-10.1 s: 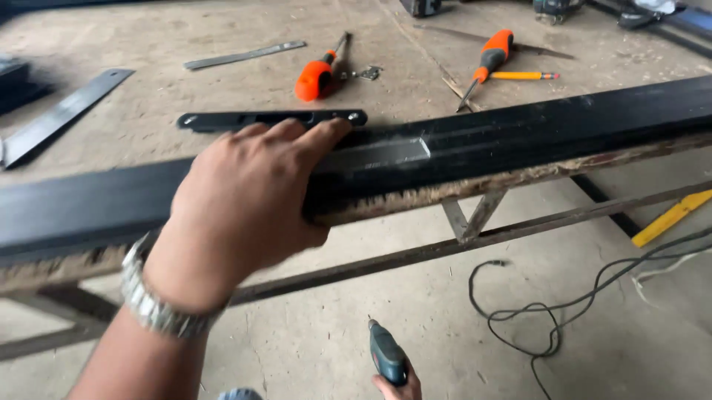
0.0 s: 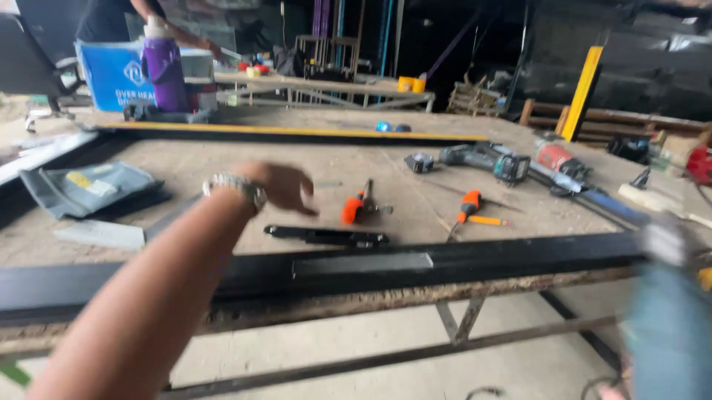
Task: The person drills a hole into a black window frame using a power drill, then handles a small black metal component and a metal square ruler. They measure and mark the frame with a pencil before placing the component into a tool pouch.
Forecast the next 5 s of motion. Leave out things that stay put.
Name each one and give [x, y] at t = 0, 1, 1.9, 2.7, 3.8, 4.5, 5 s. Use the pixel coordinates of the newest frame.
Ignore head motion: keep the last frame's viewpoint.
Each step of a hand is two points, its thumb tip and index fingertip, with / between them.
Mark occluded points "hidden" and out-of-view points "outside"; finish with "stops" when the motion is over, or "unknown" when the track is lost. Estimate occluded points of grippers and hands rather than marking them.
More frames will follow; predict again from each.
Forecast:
black metal window latch: [327, 236] [348, 210] [368, 168] [361, 199] [360, 208] stops
left hand: [322, 216]/[311, 198] [336, 212]/[344, 208] [329, 171]/[335, 157] [342, 197]/[327, 203] [342, 217]/[369, 202] [347, 220]/[344, 216] [346, 219]/[325, 213]

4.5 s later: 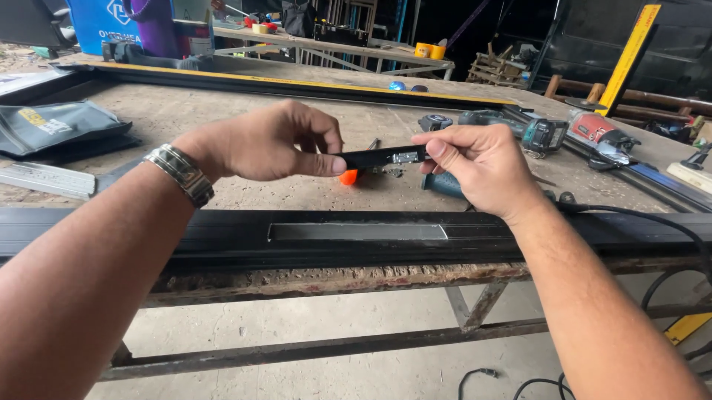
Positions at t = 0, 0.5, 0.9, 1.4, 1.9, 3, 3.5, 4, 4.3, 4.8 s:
black metal window latch: [369, 159] [364, 158] [363, 163] [366, 168] [367, 162] [374, 159] [341, 92] [242, 60] [231, 81] [165, 97]
metal square ruler: [106, 180] [106, 180] [106, 180] [106, 180] [106, 180] [106, 180] [106, 180] [106, 180] [106, 180] [116, 148]
left hand: [347, 173]/[343, 168] [345, 173]/[319, 164] [356, 165]/[366, 166] [358, 172]/[380, 170] [351, 176]/[321, 171] [356, 169]/[352, 168] [317, 102]/[329, 101] [218, 58]/[218, 68] [215, 76]/[192, 87] [145, 101]/[119, 118]
right hand: [426, 143]/[414, 138] [424, 146]/[412, 142] [423, 148]/[411, 143] [424, 151]/[413, 147] [426, 148]/[415, 144] [431, 139]/[419, 134] [435, 136]/[427, 133] [437, 154]/[443, 137] [496, 85]/[499, 97] [88, 181]/[143, 167]

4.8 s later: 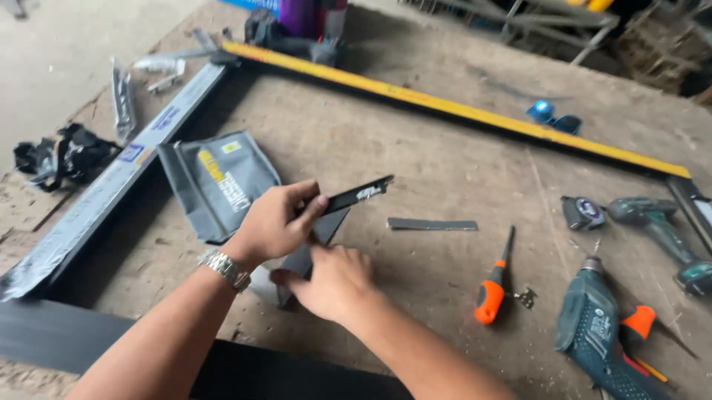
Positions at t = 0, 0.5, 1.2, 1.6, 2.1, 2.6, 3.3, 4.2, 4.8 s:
black metal window latch: [343, 200] [329, 188] [414, 194] [428, 216] [414, 234] [409, 240] [451, 252] [461, 264] [465, 253]
metal square ruler: [303, 259] [356, 255] [389, 278] [511, 235] [500, 261] [509, 251] [480, 225] stops
left hand: [326, 205]/[303, 220] [309, 192]/[296, 208] [405, 211]/[405, 201] [424, 226]/[436, 209] [423, 251]/[434, 232] [414, 248]/[408, 234] [444, 264]/[439, 253] [438, 253]/[438, 262] [435, 250]/[435, 254]
right hand: [279, 282]/[308, 245] [316, 286]/[357, 249] [412, 298]/[424, 267] [543, 245]/[543, 249] [545, 261]/[530, 252] [537, 251]/[542, 254] [530, 229]/[525, 231] [518, 260]/[470, 276] [516, 229]/[489, 267]

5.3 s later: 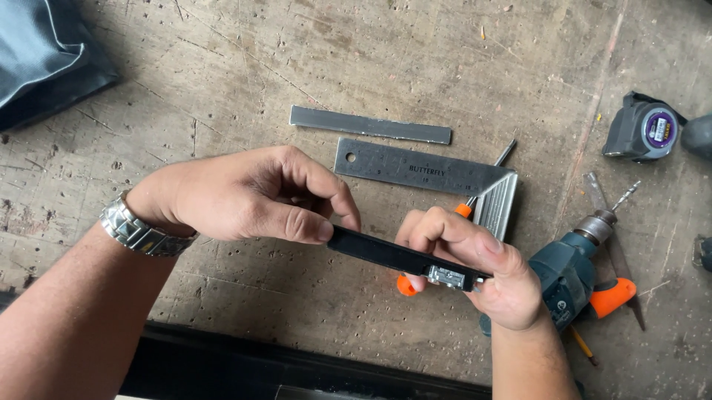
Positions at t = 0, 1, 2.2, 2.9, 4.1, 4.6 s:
black metal window latch: [378, 252] [377, 253] [369, 270] [344, 236] [356, 171] [365, 169]
metal square ruler: [443, 174] [443, 174] [443, 174] [449, 195] [514, 207] [515, 207]
left hand: [331, 238]/[358, 242] [343, 240]/[327, 250] [346, 268]/[369, 272] [345, 262]/[396, 226] [357, 189]/[340, 160] [355, 187]/[340, 160]
right hand: [487, 238]/[423, 266] [485, 232]/[411, 259] [470, 226]/[396, 261] [476, 222]/[508, 194] [586, 220]/[580, 209] [587, 217]/[588, 202]

